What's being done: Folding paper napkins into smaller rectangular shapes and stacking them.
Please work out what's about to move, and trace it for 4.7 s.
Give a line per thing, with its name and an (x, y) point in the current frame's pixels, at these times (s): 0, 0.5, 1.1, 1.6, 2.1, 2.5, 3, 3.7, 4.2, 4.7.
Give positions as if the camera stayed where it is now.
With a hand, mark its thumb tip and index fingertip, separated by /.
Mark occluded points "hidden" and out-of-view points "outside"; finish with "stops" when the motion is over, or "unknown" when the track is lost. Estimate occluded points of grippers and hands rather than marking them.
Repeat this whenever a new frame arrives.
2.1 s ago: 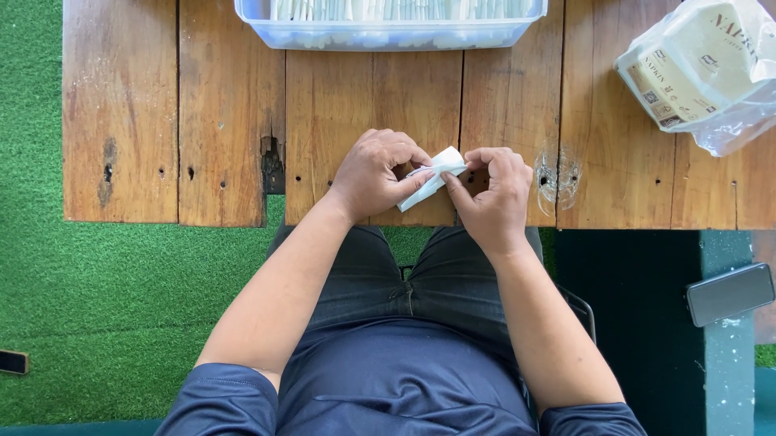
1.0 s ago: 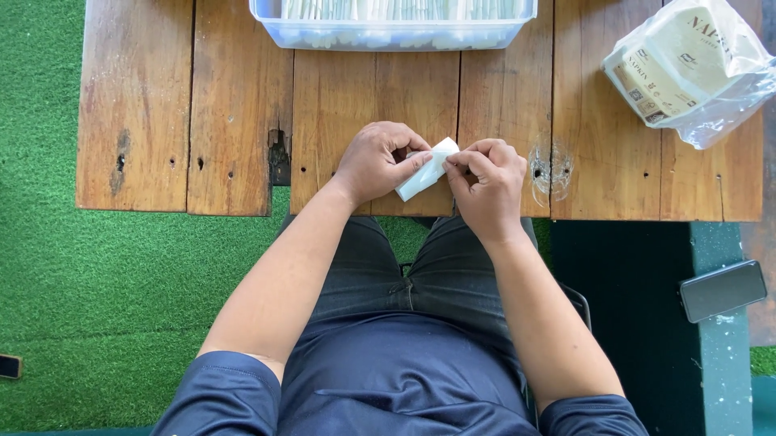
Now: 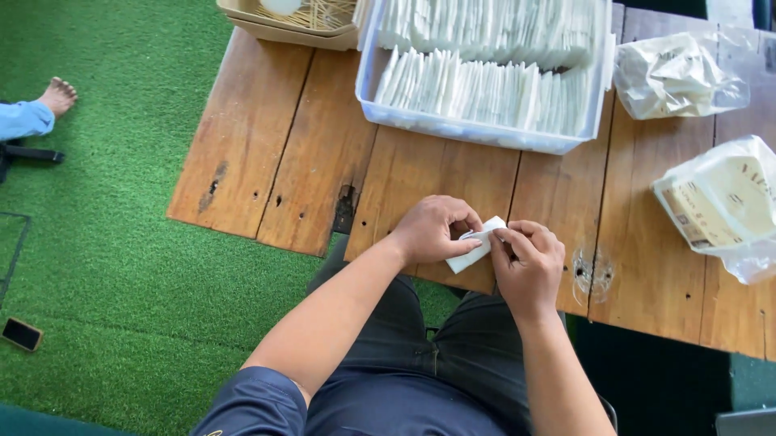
left hand: (480, 246)/(478, 232) (475, 243)/(476, 234) (474, 242)/(477, 231) (478, 246)/(464, 227) (479, 245)/(461, 234) (477, 245)/(462, 235) (478, 245)/(463, 236) (474, 241)/(465, 234) (471, 241)/(466, 235) (469, 234)/(469, 231)
right hand: (492, 232)/(497, 233) (499, 232)/(499, 231) (500, 231)/(512, 228) (503, 229)/(508, 232) (505, 230)/(510, 234) (506, 229)/(510, 232) (501, 230)/(508, 219) (502, 234)/(509, 223) (501, 236)/(508, 229) (502, 235)/(509, 217)

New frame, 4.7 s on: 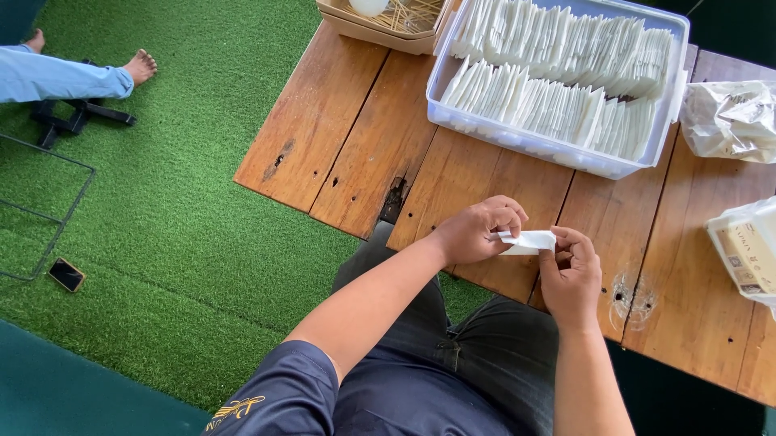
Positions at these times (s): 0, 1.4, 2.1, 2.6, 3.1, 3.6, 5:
folded white paper napkin: (527, 242) (526, 241) (527, 240) (527, 240) (527, 236) (527, 237) (525, 224)
left hand: (513, 241)/(514, 237) (514, 240)/(516, 238) (512, 239)/(516, 236) (512, 239)/(516, 237) (513, 238)/(516, 236) (511, 239)/(517, 238) (506, 223)/(515, 220)
right hand: (545, 248)/(554, 232) (548, 242)/(554, 217) (549, 242)/(555, 217) (551, 240)/(556, 215) (545, 237)/(553, 233) (550, 238)/(563, 225) (547, 219)/(541, 206)

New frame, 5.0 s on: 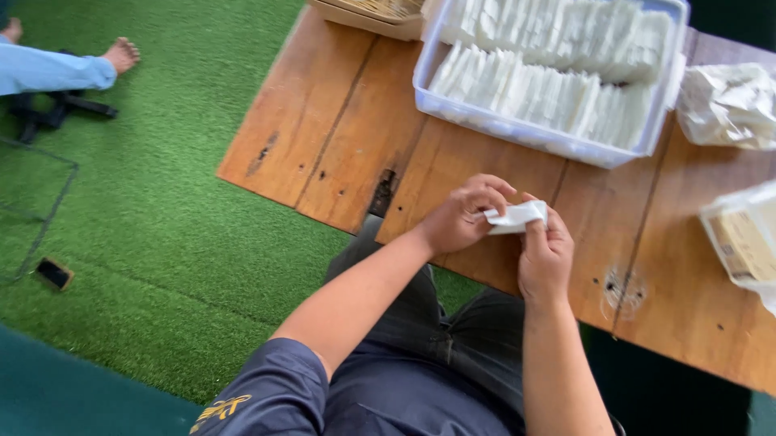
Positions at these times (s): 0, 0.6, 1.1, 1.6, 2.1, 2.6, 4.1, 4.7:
folded white paper napkin: (517, 218) (519, 217) (514, 218) (512, 218) (509, 214) (502, 210) (510, 210) (510, 208)
left hand: (497, 216)/(506, 214) (501, 217)/(507, 216) (507, 218)/(506, 213) (505, 220)/(503, 206) (521, 268)/(524, 224) (519, 271)/(522, 222) stops
right hand: (539, 213)/(533, 199) (541, 220)/(559, 210) (536, 219)/(536, 216) (536, 222)/(538, 219) (536, 220)/(535, 218) (534, 221)/(534, 221) (535, 232)/(532, 228) (536, 232)/(534, 227)

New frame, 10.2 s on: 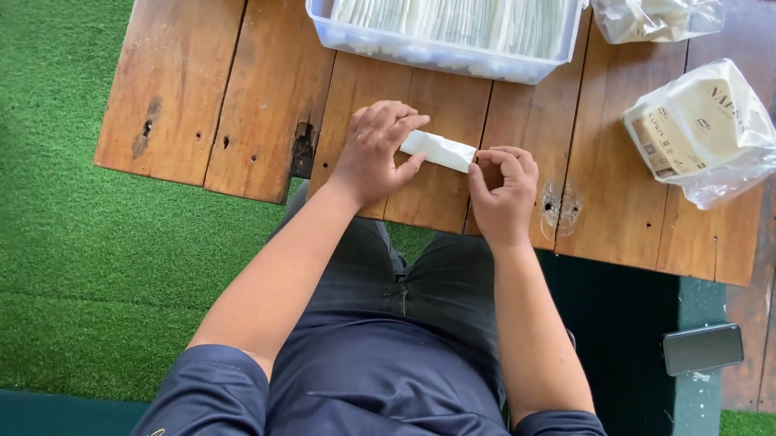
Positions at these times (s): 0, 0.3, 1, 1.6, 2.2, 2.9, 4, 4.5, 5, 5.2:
folded white paper napkin: (438, 150) (440, 143) (436, 146) (435, 146) (432, 147) (432, 147) (433, 154) (452, 155) (429, 154) (422, 149)
left hand: (422, 155)/(425, 120) (424, 157)/(425, 142) (425, 162)/(427, 143) (424, 159)/(424, 150) (419, 184)/(428, 148) (417, 184)/(430, 144) (417, 170)/(425, 156) (415, 170)/(421, 156) (412, 161)/(418, 161) (413, 158)/(415, 162)
right hand: (475, 164)/(479, 156) (434, 182)/(444, 160) (424, 191)/(440, 151) (433, 187)/(453, 144) (425, 190)/(460, 138) (423, 191)/(454, 138) (450, 164)/(455, 135) (368, 192)/(326, 169) (443, 152)/(445, 136) (432, 153)/(437, 136)

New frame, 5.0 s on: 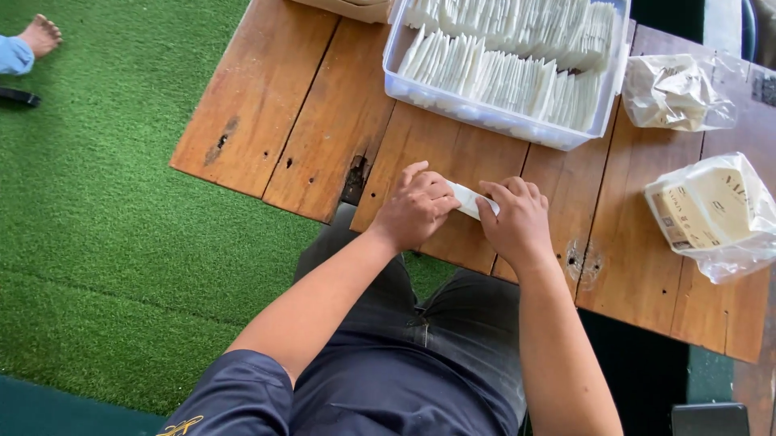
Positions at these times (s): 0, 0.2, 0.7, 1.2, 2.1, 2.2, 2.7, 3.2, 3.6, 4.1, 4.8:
folded white paper napkin: (467, 200) (461, 194) (461, 195) (464, 210) (447, 129) (439, 67) (424, 61) (412, 55) (403, 52) stops
left hand: (453, 204)/(458, 205) (454, 202)/(455, 205) (456, 204)/(455, 206) (454, 205)/(455, 205) (439, 137)/(437, 130) (429, 83)/(429, 76) (388, 52)/(402, 33) (401, 64)/(403, 40) (430, 52)/(408, 28) (315, 76)/(309, 78) (323, 99)/(319, 91)
right hand: (481, 200)/(484, 186) (470, 199)/(475, 185) (465, 205)/(475, 182) (464, 205)/(471, 174) (519, 212)/(532, 192) (521, 216)/(539, 198) (542, 209)/(556, 198) (540, 210)/(555, 198) (544, 209)/(558, 197) (541, 212)/(544, 208) (514, 223)/(522, 223)

